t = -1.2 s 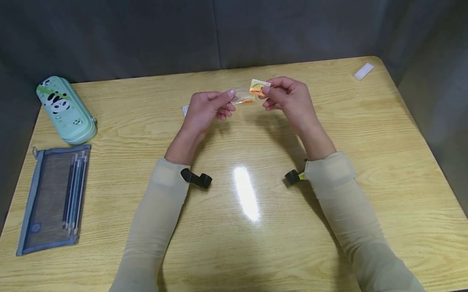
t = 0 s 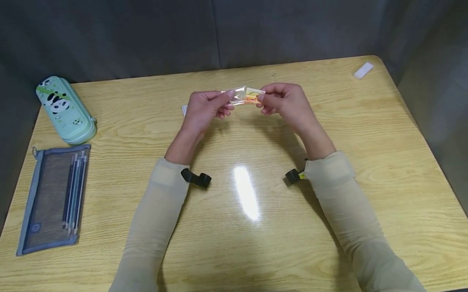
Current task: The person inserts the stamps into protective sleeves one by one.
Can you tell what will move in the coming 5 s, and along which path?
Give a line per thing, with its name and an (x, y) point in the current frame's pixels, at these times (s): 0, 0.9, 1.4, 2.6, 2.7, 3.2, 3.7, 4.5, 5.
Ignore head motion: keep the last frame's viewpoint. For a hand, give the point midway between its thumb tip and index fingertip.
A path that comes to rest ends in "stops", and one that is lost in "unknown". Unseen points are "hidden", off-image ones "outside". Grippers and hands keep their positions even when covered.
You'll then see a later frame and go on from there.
orange and yellow stamp: (254, 96) (255, 97) (255, 99) (253, 100) (253, 101) (249, 98) (246, 100) stops
left hand: (235, 99) (236, 99) (237, 100) (240, 101) stops

